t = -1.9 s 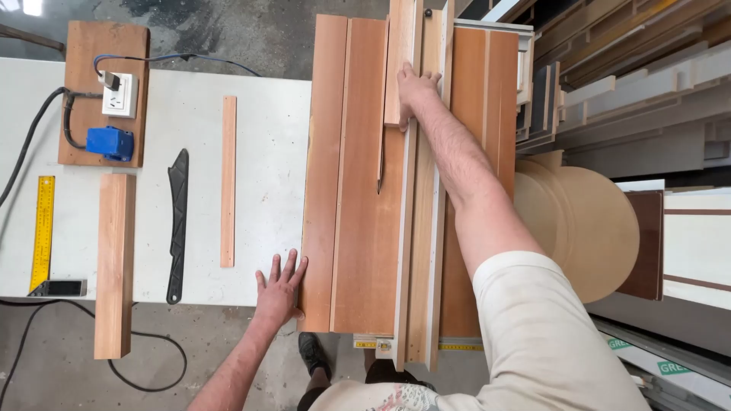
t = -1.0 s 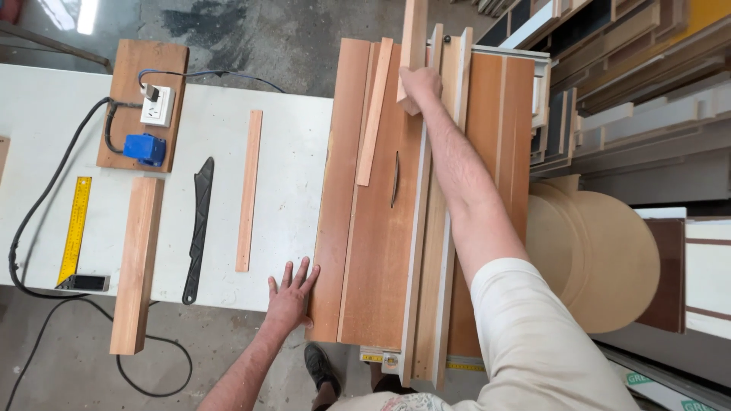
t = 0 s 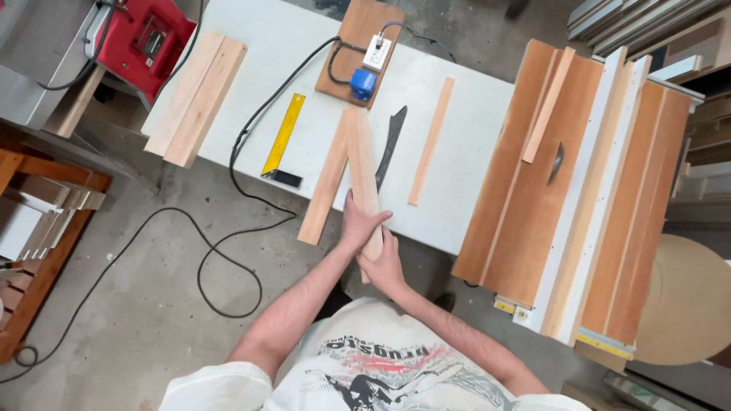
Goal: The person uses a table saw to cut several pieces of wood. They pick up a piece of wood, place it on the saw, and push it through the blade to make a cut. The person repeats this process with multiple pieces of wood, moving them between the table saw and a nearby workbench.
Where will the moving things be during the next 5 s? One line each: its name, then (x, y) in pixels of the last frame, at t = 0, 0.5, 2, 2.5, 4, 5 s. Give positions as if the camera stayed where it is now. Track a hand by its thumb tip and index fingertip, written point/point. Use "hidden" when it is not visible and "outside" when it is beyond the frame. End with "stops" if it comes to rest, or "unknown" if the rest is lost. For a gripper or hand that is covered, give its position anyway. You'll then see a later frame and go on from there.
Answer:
light wooden plank: (364, 188) (308, 167) (325, 160) (325, 160) (325, 160) hidden
reddish wooden plank: (327, 179) (332, 173) (345, 167) (345, 167) (345, 167) hidden
wooden plank with dark knots: (207, 103) (207, 103) (218, 96) (277, 101) (498, 275) outside
left hand: (395, 212)/(349, 188) (313, 189)/(299, 161) (222, 155)/(192, 137) (262, 167)/(269, 158) (479, 348)/(463, 325) outside
right hand: (353, 256)/(380, 227) (323, 197)/(345, 189) (350, 212)/(365, 208) (329, 173)/(335, 170) (502, 317)/(495, 298) outside

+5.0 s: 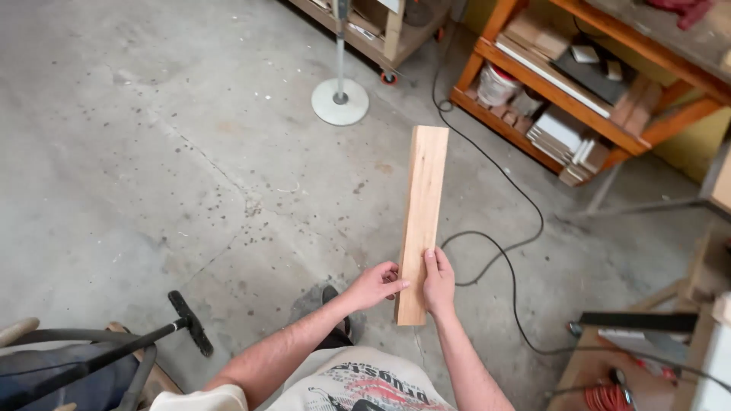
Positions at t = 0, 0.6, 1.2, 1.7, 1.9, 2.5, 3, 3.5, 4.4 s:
wooden plank with dark knots: (423, 223) (272, 69) outside outside outside outside outside outside outside
left hand: (406, 283)/(402, 273) (289, 109)/(287, 112) outside outside outside outside outside outside outside
right hand: (430, 251)/(427, 244) (291, 80)/(286, 80) outside outside outside outside outside outside outside

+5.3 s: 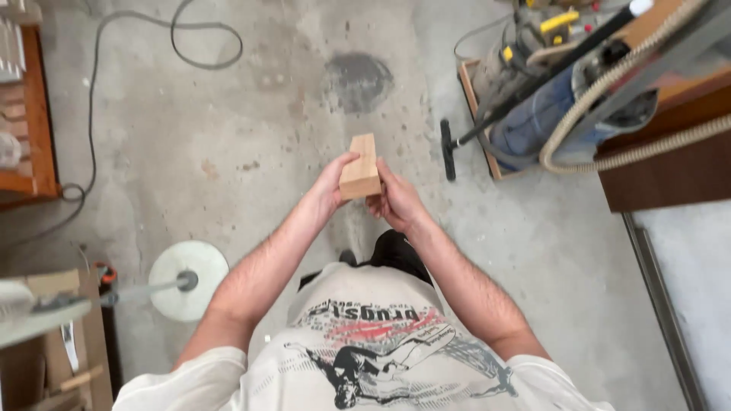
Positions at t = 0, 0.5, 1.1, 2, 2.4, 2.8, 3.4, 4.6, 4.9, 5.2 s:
wooden plank with dark knots: (361, 167) outside outside outside outside outside outside outside outside outside
left hand: (361, 153)/(368, 161) outside outside outside outside outside outside outside stops
right hand: (380, 159)/(368, 182) outside outside outside outside outside outside outside outside outside

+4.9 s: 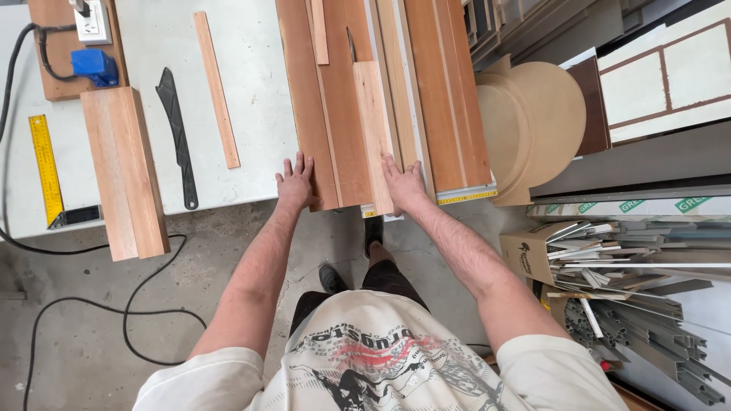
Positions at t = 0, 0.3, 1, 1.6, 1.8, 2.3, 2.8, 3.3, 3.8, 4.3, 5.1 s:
wooden plank with dark knots: (376, 137) (375, 126) (371, 110) (370, 97) (370, 93) (367, 79) (366, 66) (366, 52) (362, 37) (360, 23) (361, 10)
right hand: (400, 215)/(384, 164) (398, 208)/(383, 155) (396, 191)/(381, 139) (395, 178)/(379, 126) (393, 174)/(378, 121) (393, 161)/(377, 109) (389, 149)/(374, 96) (387, 136)/(372, 83) (386, 122)/(370, 68) (385, 107)/(368, 55) (382, 93)/(367, 41)

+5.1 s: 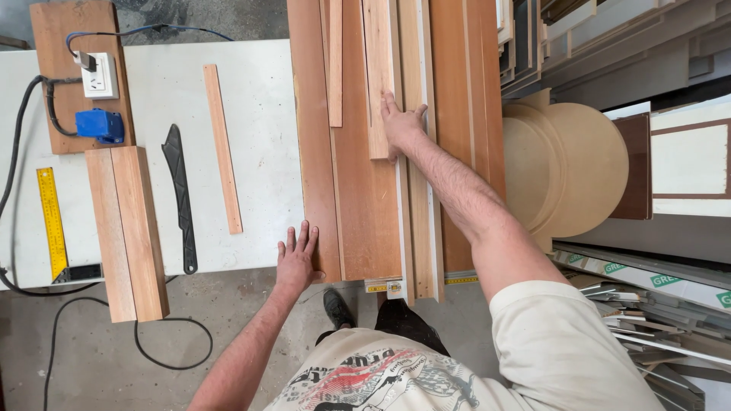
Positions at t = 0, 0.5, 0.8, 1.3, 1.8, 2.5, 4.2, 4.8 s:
wooden plank with dark knots: (380, 74) (378, 62) (379, 56) (379, 40) outside outside (468, 377) outside
thin wooden offcut strips: (336, 54) (336, 54) (336, 54) (336, 54) (336, 54) (336, 54) (231, 130) (217, 157)
left hand: (323, 277)/(316, 230) (322, 278)/(315, 230) (322, 277)/(316, 230) (322, 277)/(316, 229) (322, 276)/(316, 228) (323, 273)/(317, 225) (249, 196)/(232, 189) (188, 367)/(194, 338)
right hand: (396, 163)/(384, 104) (394, 152)/(383, 93) (393, 147)/(383, 88) (393, 133)/(383, 73) (389, 77)/(378, 10) (345, 19)/outside (430, 403)/(468, 394) outside/(239, 369)

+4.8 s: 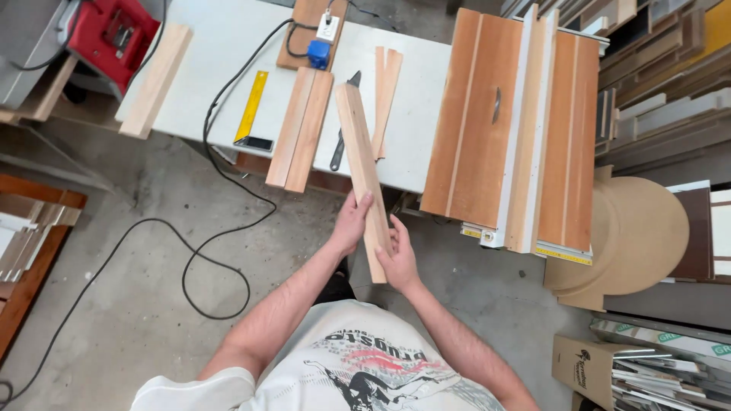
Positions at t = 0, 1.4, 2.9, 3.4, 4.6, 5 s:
wooden plank with dark knots: (364, 180) (294, 113) stops
pale wooden plank: (157, 81) (157, 81) (165, 72) (272, 69) (407, 158) (427, 174)
left hand: (367, 193)/(367, 183) (299, 144)/(280, 119) (162, 118)/(149, 116) (239, 135)/(245, 128) (398, 196)/(404, 205) (427, 214)/(411, 225)
right hand: (379, 247)/(394, 216) (300, 214)/(314, 213) (287, 183)/(285, 192) (257, 88)/(287, 85) (406, 173)/(433, 153) (429, 218)/(428, 219)

